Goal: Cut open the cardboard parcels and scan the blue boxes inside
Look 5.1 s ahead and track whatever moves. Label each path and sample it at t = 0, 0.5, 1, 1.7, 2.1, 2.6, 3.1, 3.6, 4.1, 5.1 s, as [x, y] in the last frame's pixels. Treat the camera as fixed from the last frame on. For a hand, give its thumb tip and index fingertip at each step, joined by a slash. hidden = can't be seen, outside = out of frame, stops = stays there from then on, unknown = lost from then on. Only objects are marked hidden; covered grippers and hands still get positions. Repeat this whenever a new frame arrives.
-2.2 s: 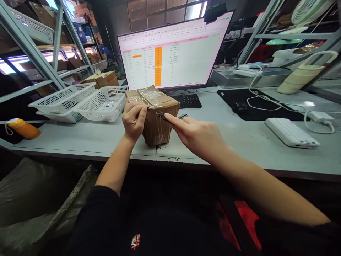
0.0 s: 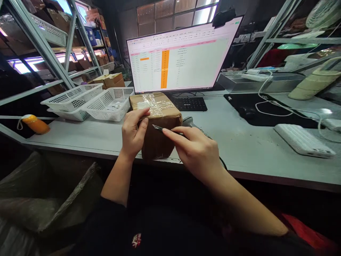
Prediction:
taped brown cardboard parcel: [157, 124] [157, 126] [161, 126] [163, 125] [162, 126] [163, 126] [163, 126] [163, 126] [153, 125] [149, 123]
black pen-shaped craft knife: [166, 132] [162, 129] [188, 126] [190, 123] [180, 128] [180, 131] [198, 125] [221, 132] [251, 140] hidden
left hand: [146, 120]/[148, 109] [147, 119]/[153, 108] [156, 122]/[160, 110] [159, 113]/[160, 113] [157, 113]/[160, 112] [158, 112]/[160, 113] [155, 113]/[158, 114] [154, 114]/[158, 112] [137, 108]/[140, 110] [130, 110]/[130, 108]
right hand: [177, 139]/[162, 132] [173, 132]/[158, 123] [197, 131]/[184, 123] [195, 128]/[182, 121] [184, 130]/[171, 123] [183, 134]/[169, 126] [200, 130]/[190, 121] [220, 123]/[219, 116] [161, 131]/[153, 121] [172, 106]/[159, 106]

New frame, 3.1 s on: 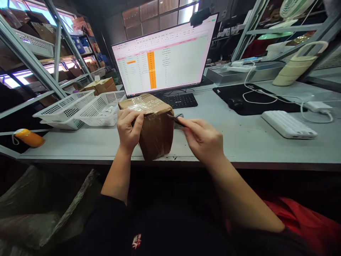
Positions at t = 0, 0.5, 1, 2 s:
taped brown cardboard parcel: [151, 126] [150, 126] [141, 127] [139, 125]
black pen-shaped craft knife: [181, 122] [201, 126] [227, 132] hidden
left hand: [141, 114]/[145, 115] [140, 115]/[145, 113] [123, 112]/[129, 113] [120, 114]/[120, 112]
right hand: [186, 126]/[177, 119] [208, 117]/[207, 110] [148, 132]/[140, 123] [156, 106]/[144, 108]

